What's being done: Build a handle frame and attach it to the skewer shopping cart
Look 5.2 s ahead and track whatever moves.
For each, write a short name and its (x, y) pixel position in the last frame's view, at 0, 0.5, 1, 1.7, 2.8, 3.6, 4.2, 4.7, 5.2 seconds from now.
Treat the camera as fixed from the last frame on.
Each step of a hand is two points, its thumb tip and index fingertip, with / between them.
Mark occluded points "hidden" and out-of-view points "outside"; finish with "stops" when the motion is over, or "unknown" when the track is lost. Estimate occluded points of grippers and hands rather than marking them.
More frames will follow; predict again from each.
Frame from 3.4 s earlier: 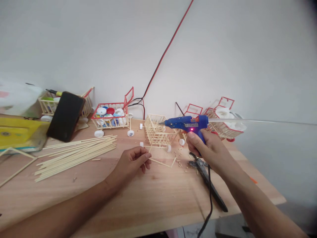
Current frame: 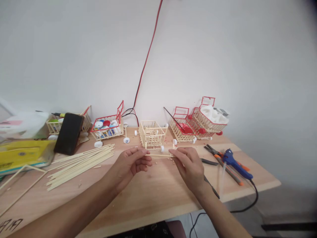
U-shaped skewer handle frame: (160, 155) (159, 124) stops
left hand: (148, 150)/(149, 153) (141, 129)/(144, 127) (147, 124)/(149, 125) (148, 124)/(149, 125) stops
right hand: (176, 156)/(169, 151) (174, 129)/(170, 127) (172, 122)/(167, 120) (172, 121)/(169, 119) (171, 124)/(169, 125) stops

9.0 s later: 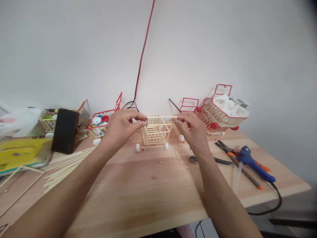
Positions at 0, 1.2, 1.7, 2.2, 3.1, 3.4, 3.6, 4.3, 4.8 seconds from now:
right hand: (176, 120)/(173, 121) (176, 120)/(174, 113) (179, 119)/(172, 114) (166, 126)/(161, 116) (180, 118)/(178, 112) (176, 121)/(175, 120) (175, 122)/(173, 121) (172, 122)/(173, 125) (172, 121)/(173, 125)

